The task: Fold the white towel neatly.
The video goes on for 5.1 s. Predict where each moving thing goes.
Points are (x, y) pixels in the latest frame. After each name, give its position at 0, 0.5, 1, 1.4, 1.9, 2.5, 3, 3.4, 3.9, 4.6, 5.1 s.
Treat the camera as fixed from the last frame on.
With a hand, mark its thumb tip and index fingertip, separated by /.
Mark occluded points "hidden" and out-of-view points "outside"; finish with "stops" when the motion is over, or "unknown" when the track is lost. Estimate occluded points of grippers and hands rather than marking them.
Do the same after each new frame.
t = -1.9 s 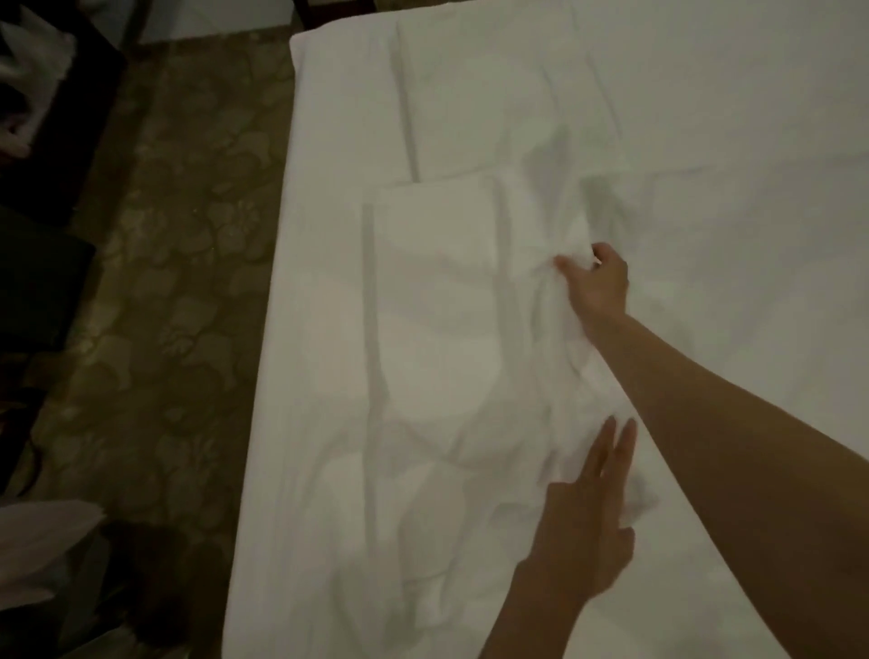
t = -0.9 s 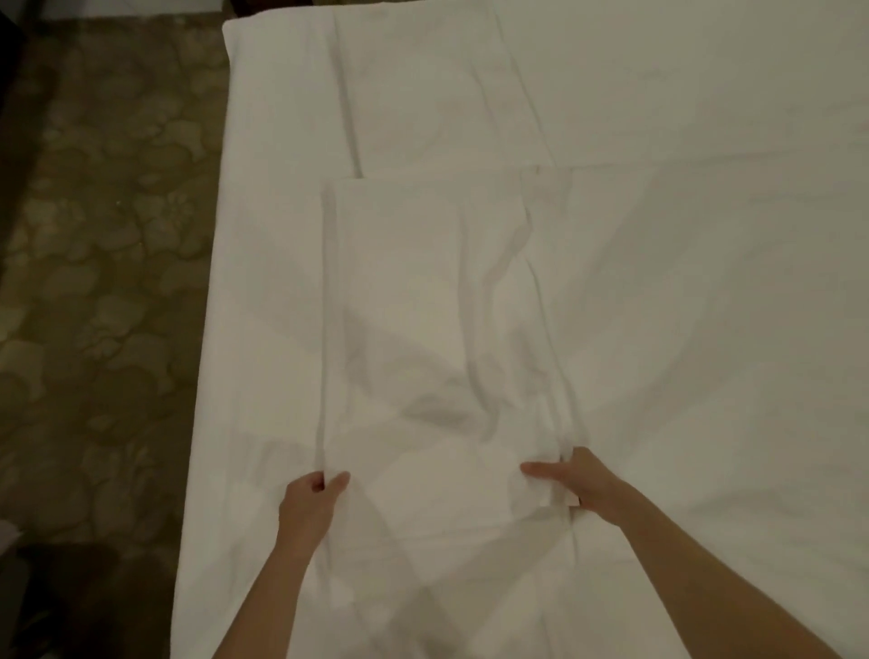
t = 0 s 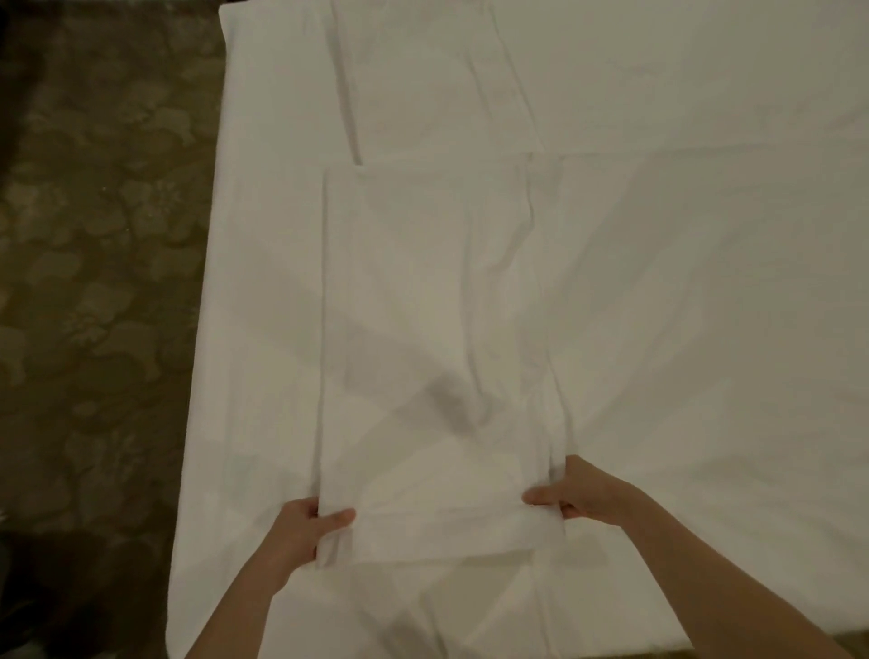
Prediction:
large white towel: (584, 347) (571, 344) (554, 327) (527, 319) (571, 339) (717, 290) stops
left hand: (359, 521)/(351, 514) (347, 431)/(343, 437) (352, 308)/(346, 315) (351, 246)/(346, 250) (363, 468)/(355, 469) (333, 364)/(324, 346) unknown
right hand: (526, 505)/(525, 488) (514, 385)/(524, 390) (510, 292)/(516, 293) (512, 240)/(518, 242) (520, 436)/(542, 432) (584, 387)/(603, 362) unknown

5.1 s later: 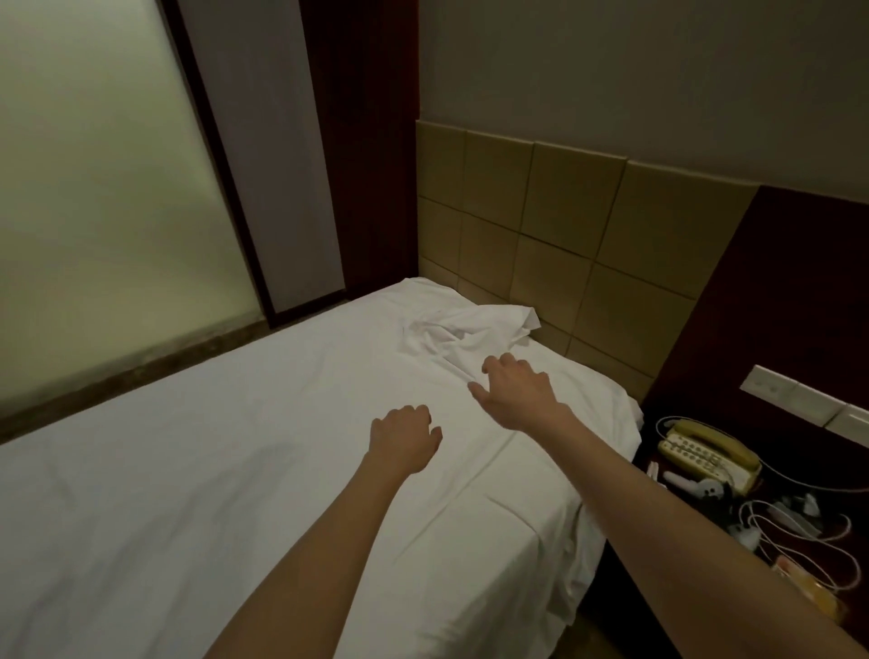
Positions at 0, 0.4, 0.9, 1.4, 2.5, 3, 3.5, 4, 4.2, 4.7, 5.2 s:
large white towel: (367, 469) (367, 469) (367, 469) (367, 469) (434, 440) (438, 417) (445, 382) (493, 359) (489, 389) stops
left hand: (437, 422)/(422, 416) (469, 303)/(458, 300) (506, 344)/(493, 345) (500, 326)/(491, 318) (468, 368)/(457, 372) (443, 364)/(441, 361) (463, 332)/(456, 327) (505, 340)/(487, 329) (489, 387)/(472, 377) (457, 436)/(444, 419) (390, 400)/(392, 406)
right hand: (469, 380)/(486, 368) (491, 392)/(505, 385) (503, 299)/(507, 296) (510, 345)/(515, 343) (461, 340)/(464, 345) (461, 323)/(470, 326) (450, 319)/(453, 325) (526, 286)/(528, 272) (519, 367)/(511, 355) (512, 415)/(502, 408) (423, 381)/(418, 375)

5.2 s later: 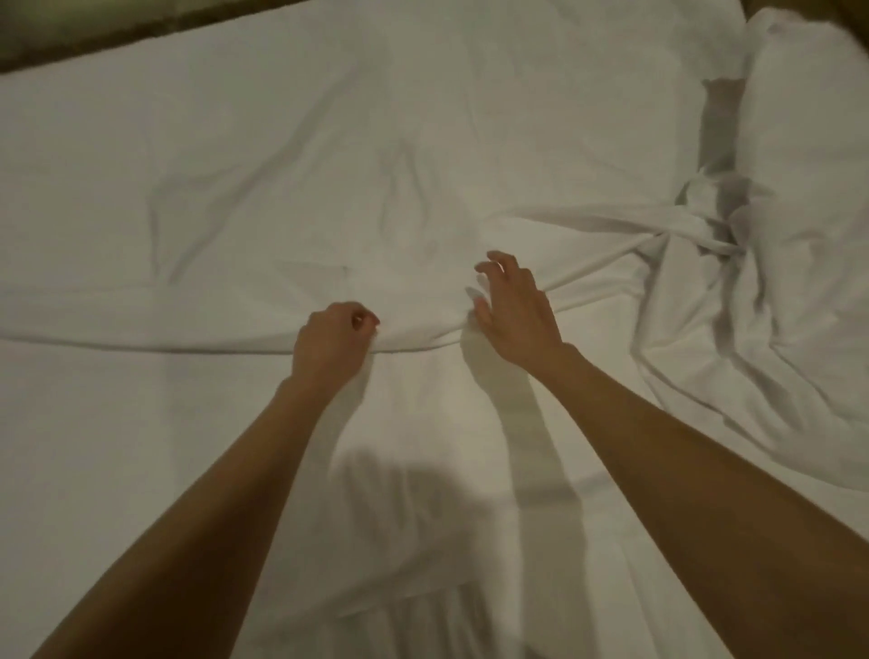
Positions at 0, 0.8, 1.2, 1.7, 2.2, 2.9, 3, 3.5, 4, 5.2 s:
large white towel: (421, 462) (364, 330) (371, 336) (372, 355) (395, 378) (374, 394) (373, 397) (312, 415) (146, 452) (49, 464)
left hand: (369, 317)/(376, 325) (314, 178)/(317, 186) (352, 198)/(345, 167) (417, 378)/(405, 339) (431, 621)/(429, 517) (380, 583)/(406, 528) (375, 592)/(406, 532) (188, 625)/(222, 557) outside/(32, 608) outside
right hand: (477, 292)/(478, 266) (442, 157)/(443, 159) (449, 166)/(445, 146) (437, 350)/(443, 314) (508, 552)/(502, 491) (556, 553)/(527, 520) (553, 562)/(527, 511) (465, 597)/(424, 521) (150, 637)/(147, 596) outside

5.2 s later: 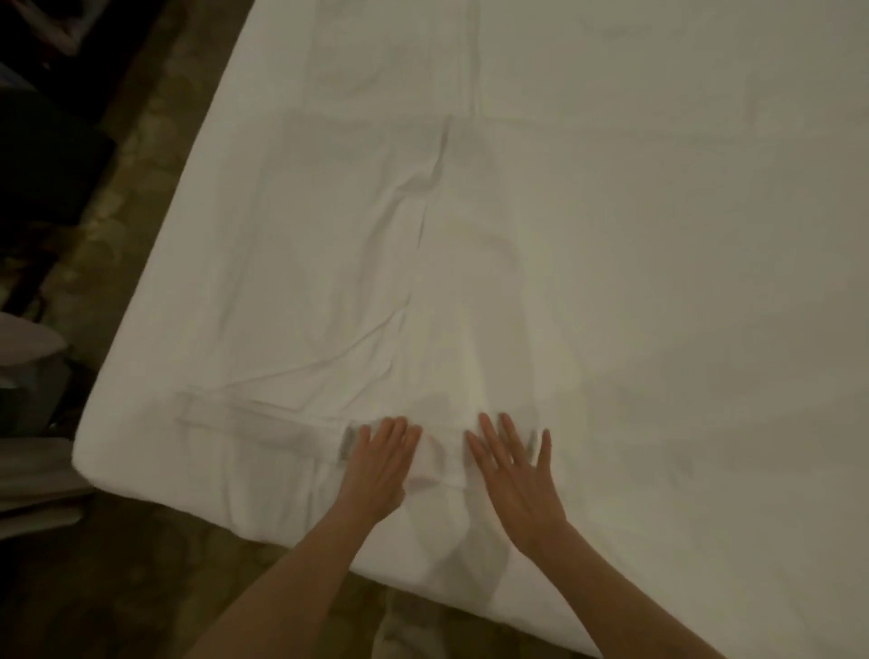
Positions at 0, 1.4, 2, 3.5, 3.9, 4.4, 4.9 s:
large white towel: (557, 312) (398, 292) (522, 305) (608, 321) (611, 324) (602, 317) (578, 293)
left hand: (385, 507)/(406, 445) (235, 320)/(236, 278) (452, 358)/(473, 273) (423, 442)/(461, 461) (385, 426)/(400, 425) (395, 352)/(390, 359) (454, 189)/(449, 196)
right hand: (500, 500)/(482, 433) (288, 273)/(317, 272) (479, 166)/(471, 151) (583, 431)/(573, 427) (590, 430)/(591, 440) (610, 338)/(610, 348) (626, 182)/(624, 197)

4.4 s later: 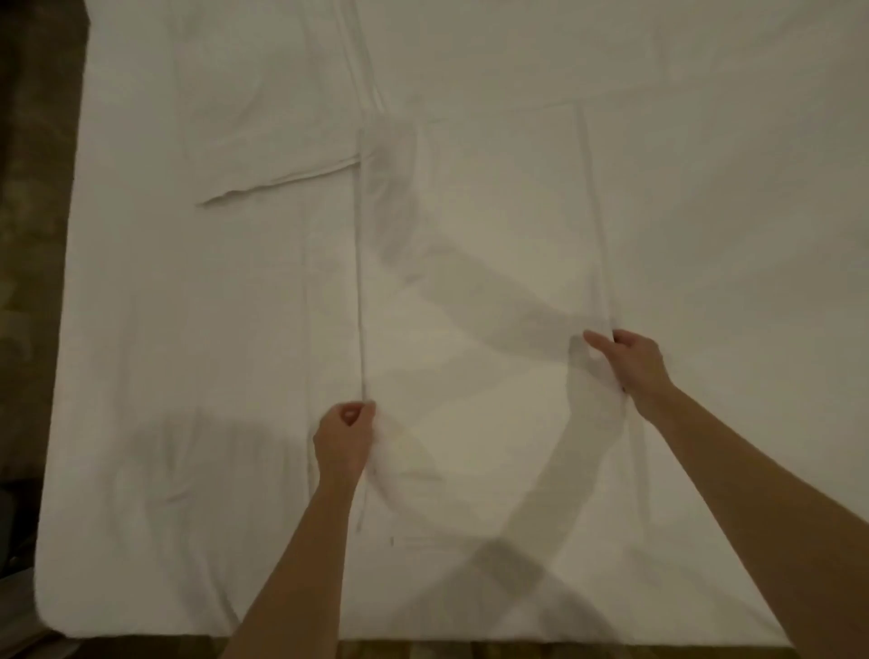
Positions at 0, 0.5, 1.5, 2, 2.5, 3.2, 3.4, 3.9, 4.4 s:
large white towel: (570, 312) (540, 290) (519, 251) (519, 276) (552, 281) (590, 319) (588, 324) (592, 330) (585, 318)
left hand: (368, 402)/(365, 410) (382, 208)/(378, 216) (381, 119)/(367, 126) (377, 119)/(361, 112) (391, 312)/(391, 312) (396, 490)/(398, 483) (391, 497)/(390, 486) (396, 429)/(374, 413) (529, 297)/(517, 262)
right hand: (584, 332)/(585, 339) (558, 161)/(560, 176) (575, 70)/(586, 99) (559, 132)/(566, 139) (571, 309)/(579, 321) (589, 475)/(597, 475) (592, 483)/(614, 492) (545, 406)/(584, 370) (568, 256)/(599, 222)

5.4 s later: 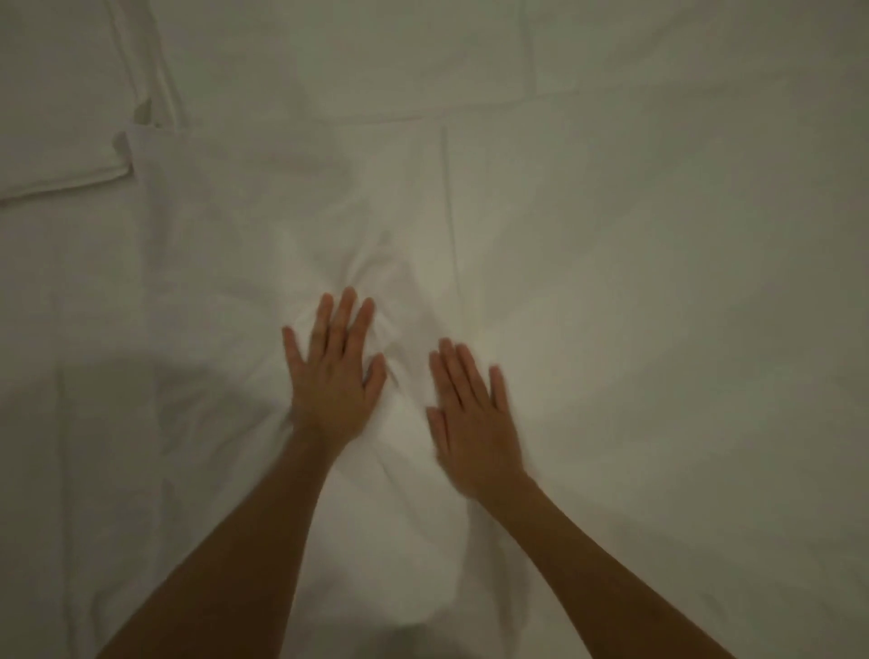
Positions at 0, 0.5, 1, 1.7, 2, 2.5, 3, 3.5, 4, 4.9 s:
large white towel: (462, 353) (472, 390) (423, 440) (463, 450) (673, 396) (725, 350) (722, 327) (804, 364) (829, 375) (737, 349)
left hand: (378, 357)/(364, 308) (210, 494)/(165, 475) (233, 508)/(221, 470) (429, 565)/(427, 531) (730, 533)/(723, 501) (855, 507)/(810, 456) (559, 514)/(568, 514) (647, 591)/(623, 536) (574, 619)/(596, 566) (477, 489)/(491, 517)
right hand: (435, 407)/(440, 355) (438, 547)/(455, 481) (138, 433)/(209, 382) (314, 189)/(327, 172) (609, 123)/(594, 106) (735, 194)/(737, 180) (733, 414)/(717, 407) (804, 460)/(760, 447) (860, 505)/(827, 484) (761, 386)/(747, 379)

